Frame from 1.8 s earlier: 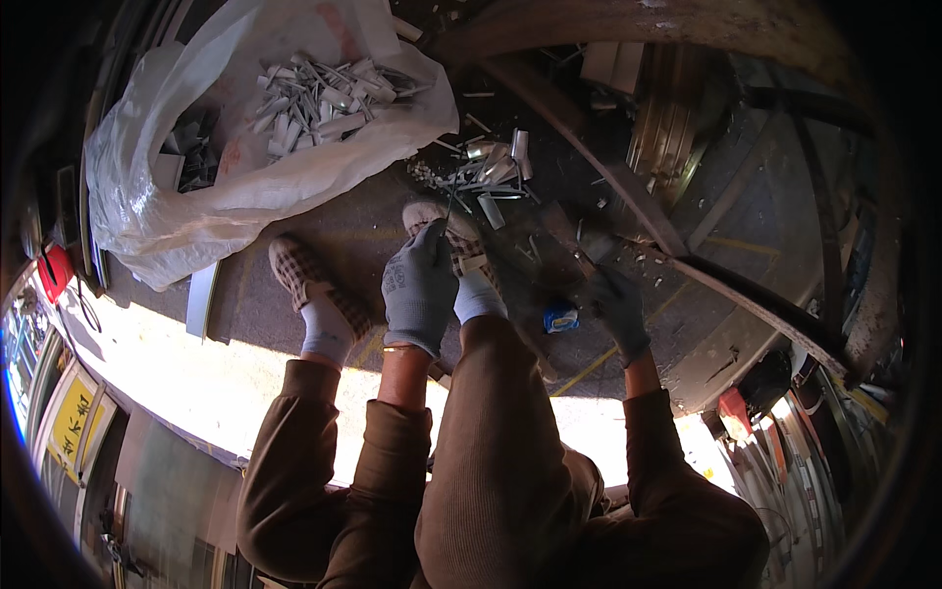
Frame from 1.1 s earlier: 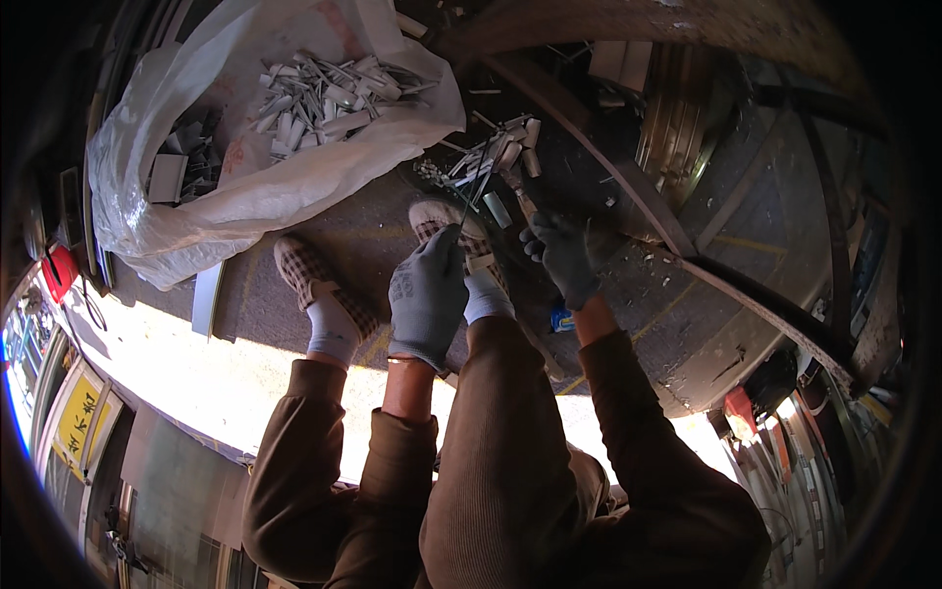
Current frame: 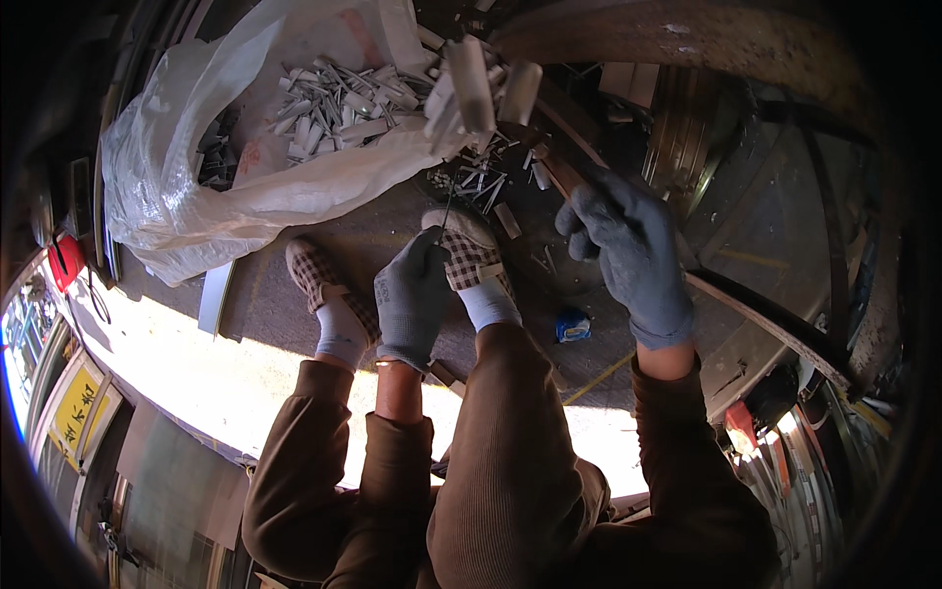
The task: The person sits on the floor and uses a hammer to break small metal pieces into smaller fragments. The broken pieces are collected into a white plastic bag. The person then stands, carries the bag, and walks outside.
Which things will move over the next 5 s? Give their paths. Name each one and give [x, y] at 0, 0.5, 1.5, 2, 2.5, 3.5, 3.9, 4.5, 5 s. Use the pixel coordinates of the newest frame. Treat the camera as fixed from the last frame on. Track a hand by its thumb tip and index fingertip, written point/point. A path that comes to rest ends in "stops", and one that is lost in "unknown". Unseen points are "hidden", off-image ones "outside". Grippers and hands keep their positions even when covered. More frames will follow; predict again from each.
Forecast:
wooden-handled putty knife: [539, 150] [600, 234] [610, 283] [591, 279] [580, 251] [514, 160] [557, 178] [548, 264] [595, 268]
thin metal strip: [447, 208] [442, 215] [450, 215] [450, 212] [437, 213] [444, 212] [469, 236] [463, 229] [503, 219]
pile of aluminum offcuts: [474, 91] [494, 170] [494, 170] [494, 170] [494, 170] [506, 152] [534, 187] [541, 191] [549, 183]
left hand: [438, 252]/[439, 235] [431, 254]/[433, 238] [436, 252]/[438, 235] [432, 248]/[434, 231] [422, 248]/[425, 230] [434, 268]/[435, 250] [456, 269]/[460, 251] [450, 267]/[453, 249] [481, 263]/[487, 243]
right hand: [581, 207]/[564, 194] [631, 291]/[624, 270] [617, 312]/[608, 309] [608, 306]/[599, 304] [599, 287]/[602, 272] [531, 184]/[535, 190] [569, 191]/[563, 215] [577, 292]/[574, 286] [609, 302]/[600, 300]

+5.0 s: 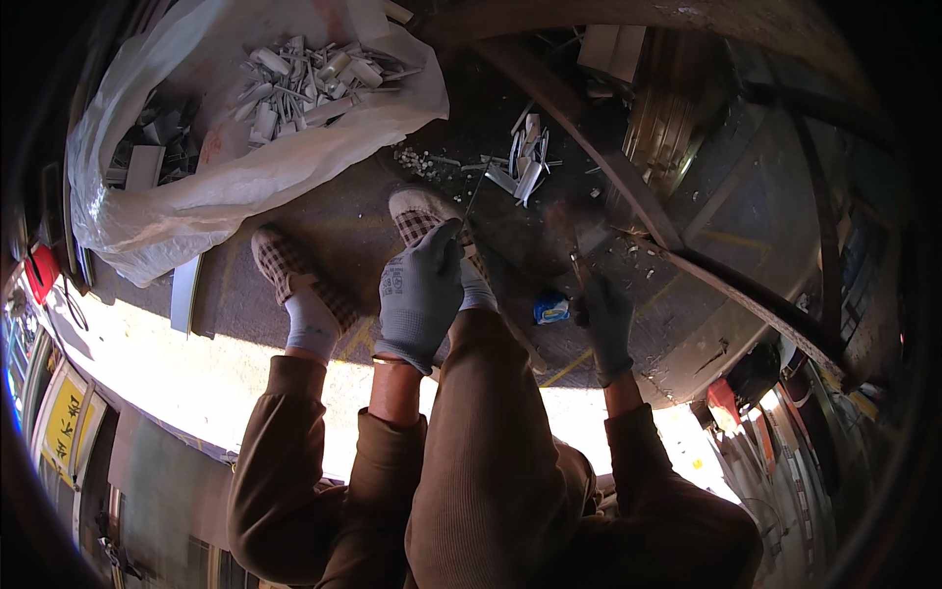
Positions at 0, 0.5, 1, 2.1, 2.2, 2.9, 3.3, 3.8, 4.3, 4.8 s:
wooden-handled putty knife: [571, 247] [534, 220] [533, 183] [430, 98] [453, 101] [530, 172] [532, 245] [513, 182] [514, 181] [493, 141]
thin metal strip: [473, 199] [483, 198] [466, 198] [430, 196] [428, 192] [432, 191] [451, 173] [457, 172] [423, 185] [419, 184]
pile of aluminum offcuts: [521, 159] [520, 153] [512, 150] [323, 80] [310, 79] [502, 150] [499, 145] stops
left hand: [451, 246]/[456, 225] [460, 242]/[463, 223] [448, 238]/[452, 215] [412, 234]/[417, 217] [411, 234]/[415, 215] [419, 224]/[423, 205] [444, 201]/[448, 180] [442, 210]/[454, 186] [403, 216]/[412, 193] [401, 221]/[407, 202]
right hand: [586, 282]/[577, 280] [548, 251]/[540, 252] [549, 214]/[540, 213] [487, 161]/[481, 132] [505, 167]/[506, 135] [546, 202]/[527, 201] [551, 273]/[543, 276] [522, 213]/[519, 211] [535, 220]/[526, 215] [530, 205]/[519, 194]

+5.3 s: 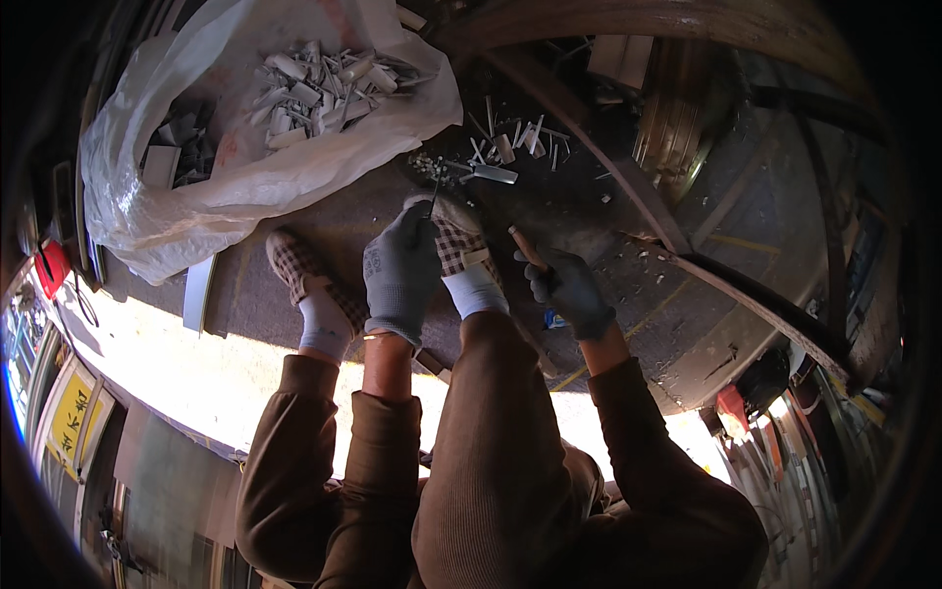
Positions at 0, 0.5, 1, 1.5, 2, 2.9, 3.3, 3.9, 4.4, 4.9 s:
wooden-handled putty knife: [511, 230] [595, 202] [565, 204] [537, 178] [542, 177] [473, 111] [591, 205] [519, 146] [474, 190] [563, 210]
thin metal strip: [436, 187] [447, 201] [465, 204] [476, 194] [441, 195] [438, 198] [441, 183] [440, 177] [416, 188] [442, 192]
pile of aluminum offcuts: [506, 149] [506, 149] [505, 146] [501, 141] [504, 144] [475, 156] [475, 156] [475, 159] [488, 152] [498, 160]
left hand: [425, 223]/[424, 204] [446, 241]/[444, 223] [456, 245]/[456, 228] [461, 239]/[464, 219] [431, 235]/[433, 216] [429, 234]/[428, 216] [436, 223]/[435, 203] [435, 221]/[433, 199] [411, 230]/[409, 210] [433, 239]/[433, 219]
right hand: [544, 244]/[521, 249] [603, 243]/[597, 231] [588, 239]/[581, 225] [564, 203]/[559, 200] [571, 199]/[560, 197] [539, 170]/[529, 140] [598, 236]/[586, 230] [538, 158]/[525, 169] [504, 220]/[505, 207] [593, 247]/[589, 237]

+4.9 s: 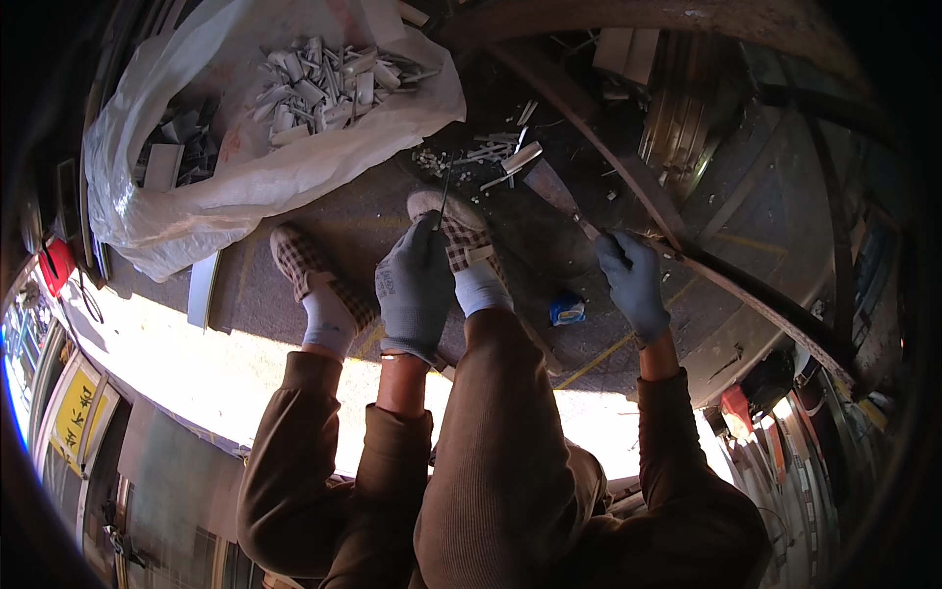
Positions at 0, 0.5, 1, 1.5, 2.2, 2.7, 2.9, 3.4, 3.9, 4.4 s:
wooden-handled putty knife: [568, 208] [534, 192] [536, 188] [540, 160] [577, 159] [505, 188] [509, 178] [527, 224] [509, 187] [510, 169]
thin metal strip: [446, 188] [481, 190] [456, 181] [438, 192] [442, 186] [430, 189] [433, 195] [467, 206] [451, 175] [452, 179]
pile of aluminum offcuts: [503, 156] [502, 148] [505, 151] [509, 99] [483, 162] [476, 158] [479, 160] [487, 150] [484, 139] [474, 132]
left hand: [437, 235]/[437, 216] [462, 244]/[465, 224] [438, 236]/[441, 217] [421, 233]/[422, 216] [423, 231]/[425, 214] [419, 233]/[418, 217] [418, 238]/[420, 219] [447, 258]/[449, 242] [436, 215]/[439, 195] [433, 222]/[435, 202]
right hand: [598, 245]/[595, 234] [558, 220]/[550, 223] [560, 215]/[552, 214] [581, 210]/[565, 195] [590, 201]/[583, 187] [544, 220]/[549, 204] [540, 214]/[549, 198] [553, 259]/[545, 257] [528, 218]/[520, 219] [529, 198]/[522, 198]

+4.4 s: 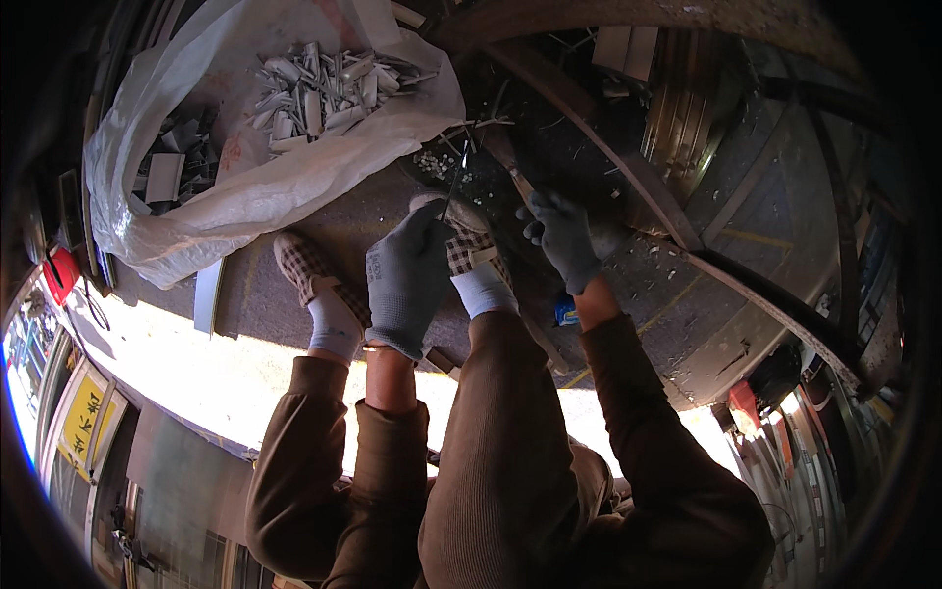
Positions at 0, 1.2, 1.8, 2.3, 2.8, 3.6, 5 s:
wooden-handled putty knife: [512, 169] [535, 196] [531, 141] [516, 147] [503, 192] [512, 184] [555, 160]
thin metal strip: [453, 181] [451, 153] [458, 160] [441, 189] [429, 200] [446, 184] [457, 202]
pile of aluminum offcuts: [474, 133] [326, 92] stops
left hand: [435, 225]/[437, 205] [449, 179]/[449, 164] [454, 187]/[454, 170] [426, 233]/[428, 212] [415, 246]/[419, 227] [432, 219]/[434, 199] [446, 237]/[445, 220]
right hand: [532, 198]/[524, 198] [557, 229]/[551, 225] [553, 167]/[543, 169] [563, 211]/[545, 190] [538, 223]/[546, 212] [532, 213]/[525, 211] [574, 201]/[577, 180]

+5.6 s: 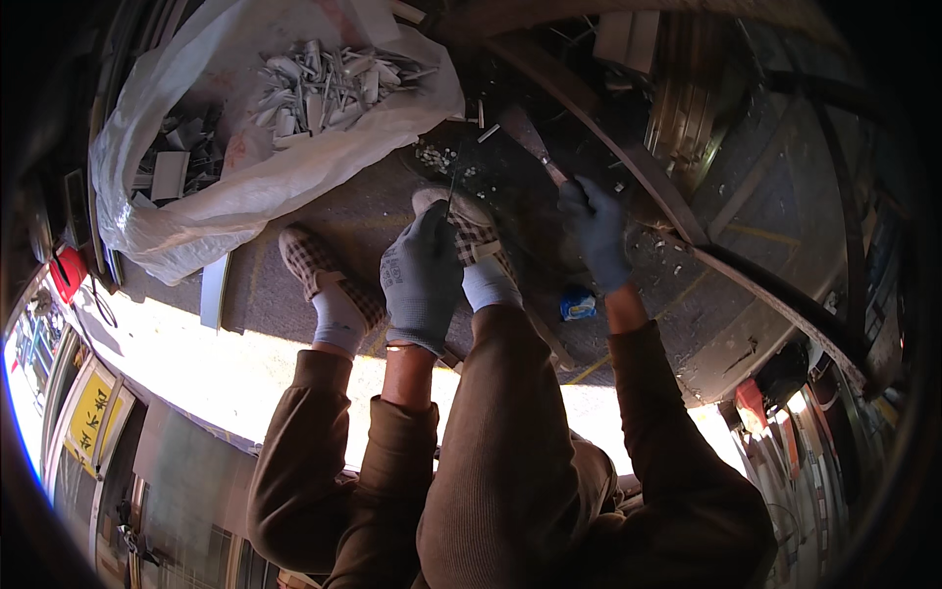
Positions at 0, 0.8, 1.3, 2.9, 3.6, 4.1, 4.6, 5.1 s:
wooden-handled putty knife: [542, 158] [531, 176] [521, 159] [528, 174] [528, 167] [593, 210] [585, 280] [635, 322]
thin metal strip: [450, 188] [457, 176] [468, 174] [425, 199] [433, 198] [452, 201] [378, 307] [224, 479]
left hand: [444, 226]/[443, 207] [448, 226]/[447, 209] [450, 228]/[452, 209] [406, 244]/[415, 229] [413, 244]/[423, 227] [425, 248]/[437, 228] [352, 358]/[359, 328] [245, 525]/[232, 493]
right hand: [563, 191]/[562, 176] [557, 205]/[550, 204] [553, 187]/[542, 183] [564, 203]/[555, 199] [573, 217]/[562, 197] [625, 271]/[622, 238] [608, 305]/[599, 293] [645, 342]/[635, 329]

